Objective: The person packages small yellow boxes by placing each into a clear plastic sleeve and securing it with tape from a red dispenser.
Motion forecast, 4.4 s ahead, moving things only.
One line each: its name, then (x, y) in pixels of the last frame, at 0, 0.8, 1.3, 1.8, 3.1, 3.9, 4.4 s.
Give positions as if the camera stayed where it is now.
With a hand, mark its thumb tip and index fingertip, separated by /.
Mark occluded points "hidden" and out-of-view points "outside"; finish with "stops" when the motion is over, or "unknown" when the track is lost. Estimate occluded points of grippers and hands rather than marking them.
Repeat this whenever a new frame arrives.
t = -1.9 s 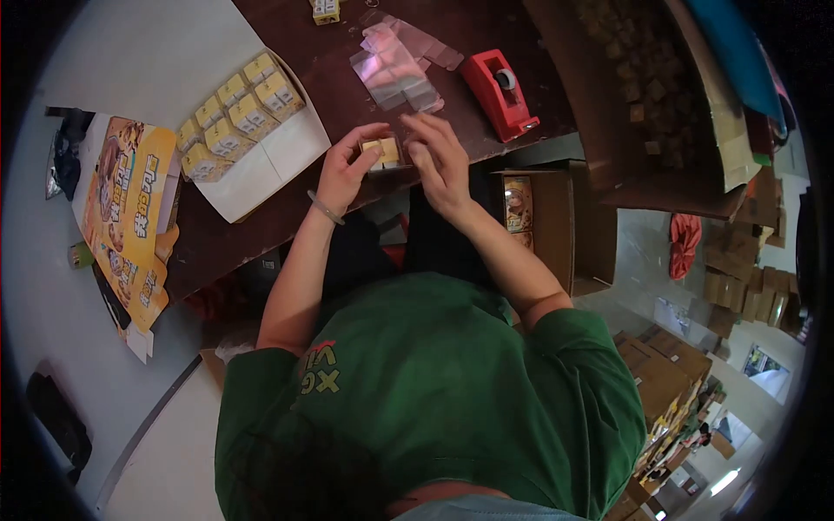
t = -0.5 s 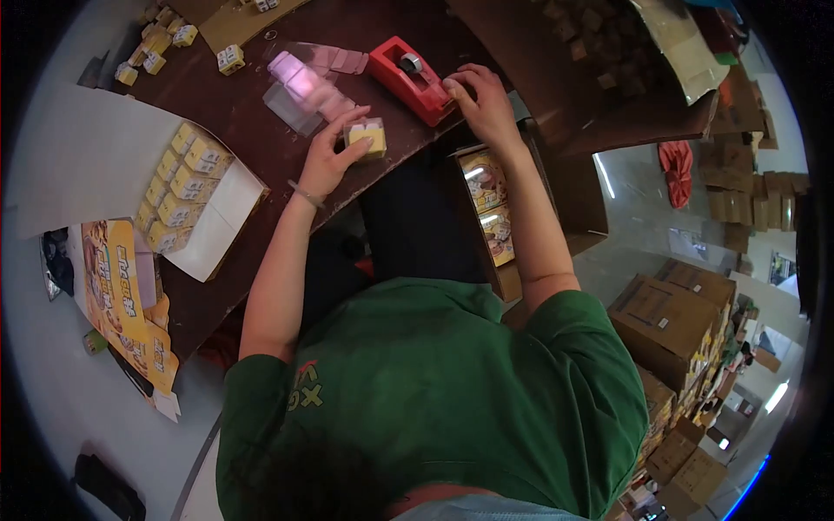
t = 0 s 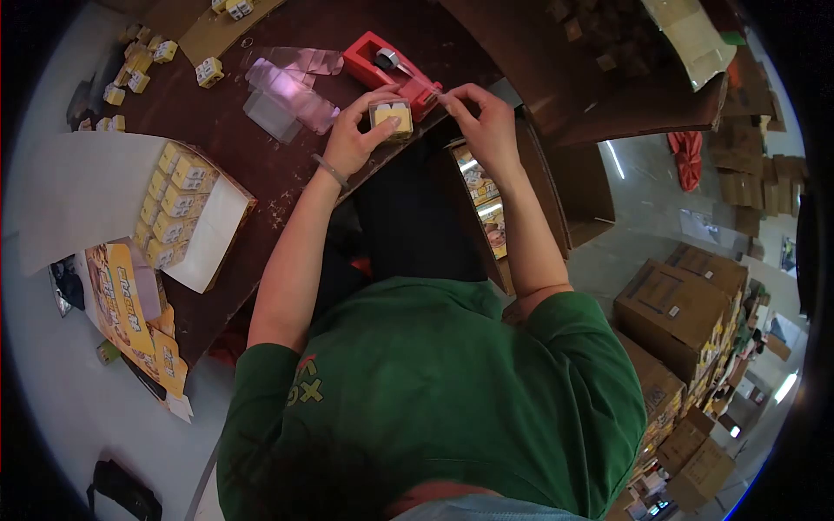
yellow box packaged in a clear sleeve: (391, 119) (384, 127) (376, 138) (393, 122) (361, 132) (182, 263) (178, 267)
left hand: (396, 121)/(397, 99) (375, 120)/(377, 102) (320, 127)/(349, 111) (406, 122)/(409, 95) (337, 106)/(344, 97) (179, 283)/(174, 272) (318, 219)/(315, 196)
right hand: (445, 97)/(446, 101) (393, 140)/(388, 140) (383, 148)/(393, 120) (427, 81)/(428, 80) (381, 157)/(385, 130) (207, 227)/(187, 211) (320, 143)/(325, 121)

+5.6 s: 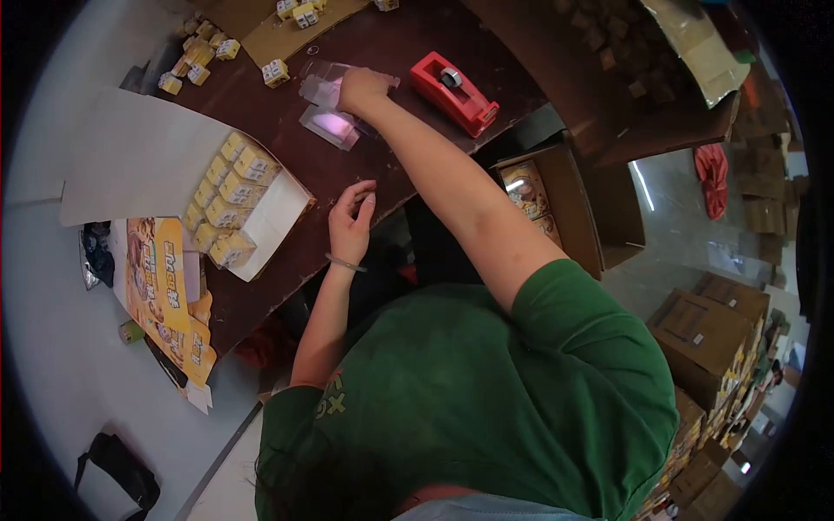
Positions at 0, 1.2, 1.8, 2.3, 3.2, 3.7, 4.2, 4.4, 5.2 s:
clear plastic sleeve: (326, 89) (380, 232) (393, 277) (393, 270) (359, 199) (371, 207) (349, 192) (344, 201) (337, 217)
small yellow printed box: hidden hidden hidden hidden hidden (572, 43) (487, 106) (400, 190) (403, 180)
left hand: (370, 197)/(373, 184) (384, 232)/(397, 200) (386, 256)/(401, 242) (392, 272)/(387, 227) (324, 188)/(356, 181) (331, 185)/(363, 179) (305, 188)/(326, 180) (302, 200)/(320, 188) (298, 222)/(312, 199)
right hand: (349, 96)/(355, 86) (395, 194)/(390, 186) (386, 259)/(376, 253) (404, 262)/(389, 251) (577, 28)/(593, 16) (562, 37)/(569, 37) (507, 97)/(479, 69) (416, 186)/(395, 158) (410, 191)/(411, 145)

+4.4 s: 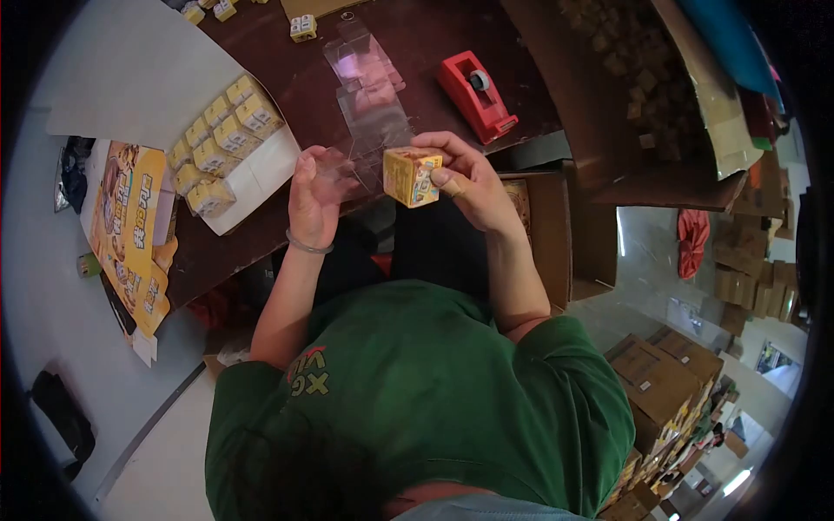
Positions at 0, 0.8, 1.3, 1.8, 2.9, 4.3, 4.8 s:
clear plastic sleeve: (344, 173) (334, 188) (345, 186) (354, 195) (357, 167) (354, 162) (356, 169)
small yellow printed box: (412, 176) (417, 167) (385, 172) (341, 197) (354, 167) (353, 163) (356, 171)
yellow and white keychain toy: hidden hidden hidden hidden hidden (366, 111) (342, 145)
left hand: (302, 161)/(323, 153) (294, 183)/(313, 163) (309, 183)/(323, 163) (307, 192)/(316, 169) (361, 185)/(338, 155) stops
right hand: (430, 176)/(413, 143) (422, 180)/(435, 134) (392, 194)/(403, 139) (374, 247)/(358, 208) (305, 6)/outside (367, 122)/(354, 95) (344, 184)/(322, 148)

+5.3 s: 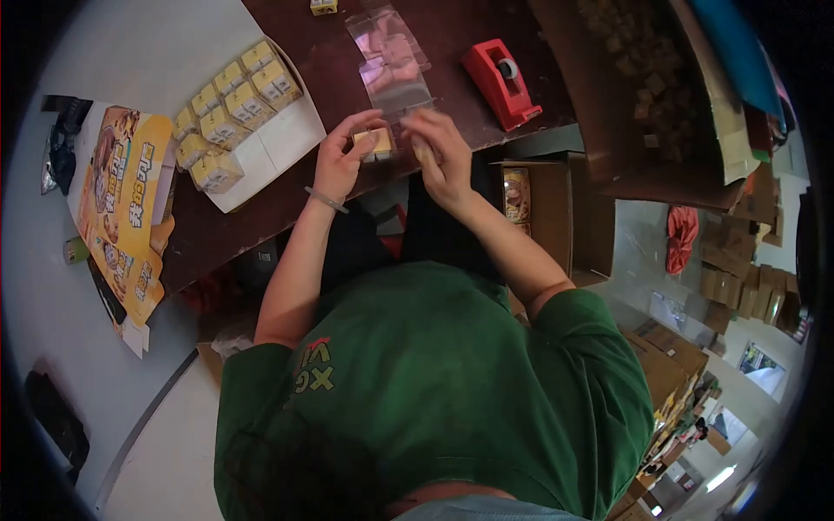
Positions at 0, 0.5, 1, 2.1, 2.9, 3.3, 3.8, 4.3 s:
clear plastic sleeve: (374, 143) (373, 158) (375, 153) (427, 134) (496, 125) (497, 125) (490, 120) (494, 117)
small yellow printed box: (374, 151) (373, 165) hidden (426, 139) (495, 132) (496, 131) (491, 127) (493, 124)
yellow and white keychain toy: (371, 139) (372, 155) (376, 146) (426, 130) (496, 122) (498, 121) (489, 113) (495, 111)
left hand: (373, 135)/(379, 114) (357, 145)/(369, 121) (398, 167)/(371, 130) (436, 148)/(436, 110) (512, 136)/(511, 114) (512, 134)/(515, 115) (501, 115)/(507, 97) (502, 114)/(509, 101)
right hand: (409, 141)/(405, 120) (375, 144)/(371, 134) (366, 153)/(381, 130) (444, 158)/(453, 129) (544, 115)/(541, 119) (537, 120)/(529, 128) (527, 140)/(522, 140) (508, 130)/(518, 121)

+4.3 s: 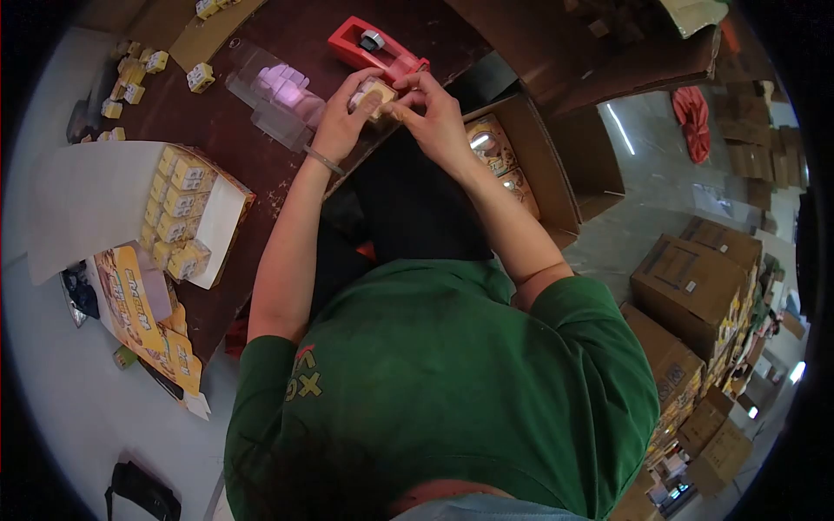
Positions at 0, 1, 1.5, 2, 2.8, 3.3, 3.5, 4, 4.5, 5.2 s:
clear plastic sleeve: (373, 99) (383, 99) (380, 97) (379, 95) (188, 242) (192, 236) stops
small yellow printed box: (377, 107) (383, 98) (379, 94) (378, 91) (195, 242) stops
yellow and white keychain toy: (369, 94) hidden hidden hidden (182, 243) (186, 237) stops
clear plastic sleeve: hidden hidden hidden hidden (267, 123) (288, 128) (273, 136) (307, 253) (322, 265) (334, 279)
left hand: (376, 93)/(381, 74) (389, 100)/(393, 75) (382, 94)/(387, 74) (385, 91)/(386, 75) (227, 262)/(231, 254) (292, 189)/(296, 181) (279, 189)/(278, 167) (283, 256)/(315, 197) (310, 237)/(332, 209) (320, 252)/(340, 236)
right hand: (387, 106)/(397, 90) (411, 56)/(416, 57) (433, 97)/(428, 102) (385, 115)/(402, 85) (198, 244)/(173, 233) (293, 105)/(306, 79) (280, 111)/(281, 104) (302, 208)/(297, 207) (333, 260)/(328, 255) (327, 268)/(313, 258)

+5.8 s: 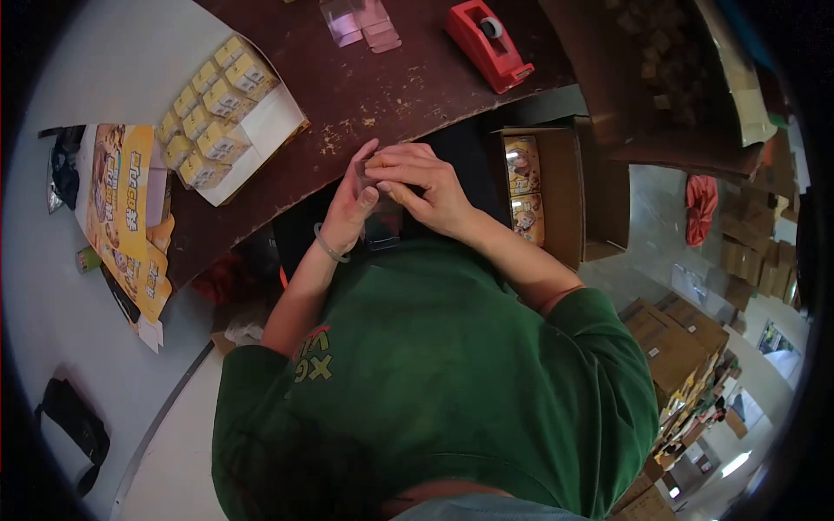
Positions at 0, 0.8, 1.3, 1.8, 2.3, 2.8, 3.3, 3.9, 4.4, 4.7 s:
clear plastic sleeve: (380, 208) (392, 108) (399, 119) (433, 150) (433, 178) (364, 120) (355, 145) (359, 95) (357, 94) (358, 105)
small yellow printed box: hidden hidden outside (430, 54) (428, 97) (393, 110) (336, 145) (357, 99) (355, 98) (356, 108)
yellow and white keychain toy: hidden outside outside hidden hidden hidden hidden outside outside (386, 70)
left hand: (372, 192)/(373, 146) (337, 96)/(375, 99) (359, 96)/(375, 90) (370, 87)/(403, 79) (365, 112)/(410, 117) (304, 109)/(325, 80) (297, 123)/(334, 90) (368, 116)/(341, 89) (366, 115)/(341, 89) (367, 125)/(347, 96)
right hand: (385, 191)/(373, 173) (602, 6)/(610, 10) outside (443, 82)/(440, 31) (455, 118)/(431, 55) (407, 140)/(411, 88) (386, 191)/(359, 156) outside outside (394, 81)/(389, 52)

